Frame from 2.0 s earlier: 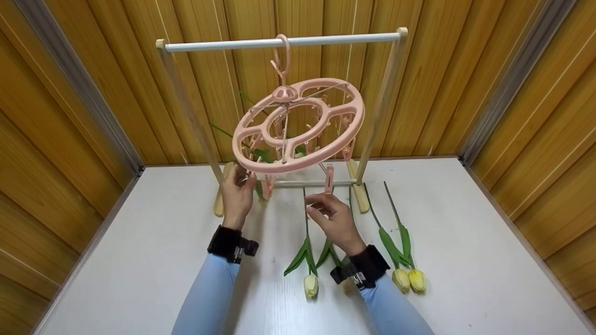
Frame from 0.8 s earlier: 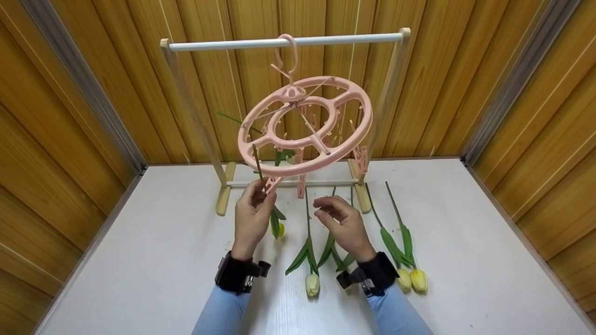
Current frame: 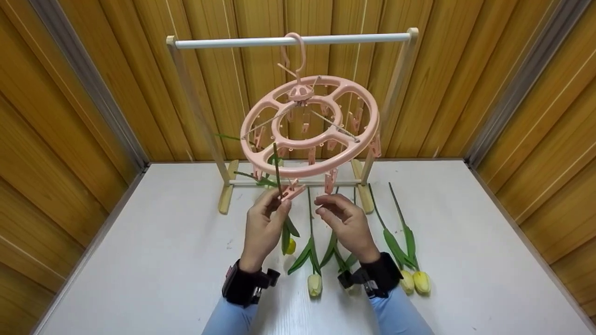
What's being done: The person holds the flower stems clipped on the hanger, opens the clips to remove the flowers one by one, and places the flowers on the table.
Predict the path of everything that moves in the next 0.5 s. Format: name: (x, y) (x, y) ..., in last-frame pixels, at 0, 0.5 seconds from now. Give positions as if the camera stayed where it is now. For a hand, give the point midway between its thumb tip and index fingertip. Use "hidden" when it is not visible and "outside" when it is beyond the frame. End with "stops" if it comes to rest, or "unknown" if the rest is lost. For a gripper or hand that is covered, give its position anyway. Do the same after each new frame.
left hand: (295, 197) (308, 200)

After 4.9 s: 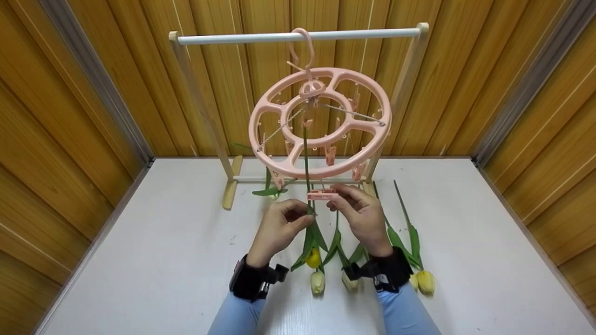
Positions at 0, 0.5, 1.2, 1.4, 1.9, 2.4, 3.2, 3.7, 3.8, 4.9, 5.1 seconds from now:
pink round clip hanger: (319, 123) (319, 122) (319, 123) (319, 122) (319, 122) (319, 123) (318, 123) (307, 122) stops
bright yellow tulip: (309, 212) (309, 212) (310, 212) (310, 212) (309, 213) (306, 213) (299, 214) (296, 212) (294, 210) (272, 202) (267, 200)
left hand: (319, 219) (319, 219) (319, 220) (319, 220) (318, 221) (314, 223) (307, 224) (305, 223) (303, 222) (282, 209) (276, 205)

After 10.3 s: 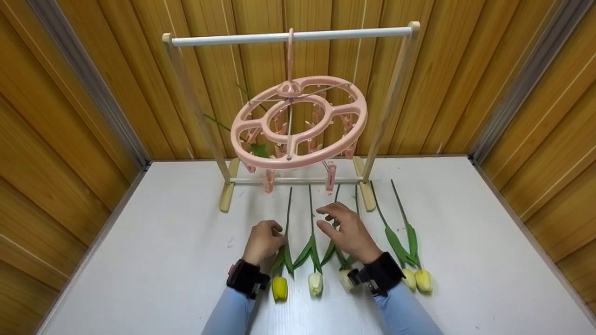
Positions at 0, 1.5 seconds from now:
left hand: (288, 241) (244, 165)
right hand: (322, 221) (327, 207)

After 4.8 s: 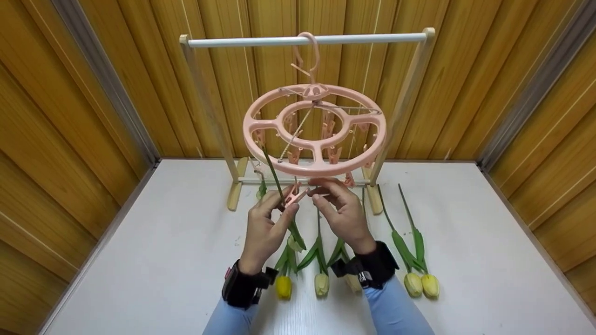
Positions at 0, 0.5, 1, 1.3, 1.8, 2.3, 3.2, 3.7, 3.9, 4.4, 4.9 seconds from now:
left hand: (302, 198) (303, 202) (296, 203) (294, 214) stops
right hand: (317, 193) (304, 191) (308, 193) (312, 192) (316, 195) stops

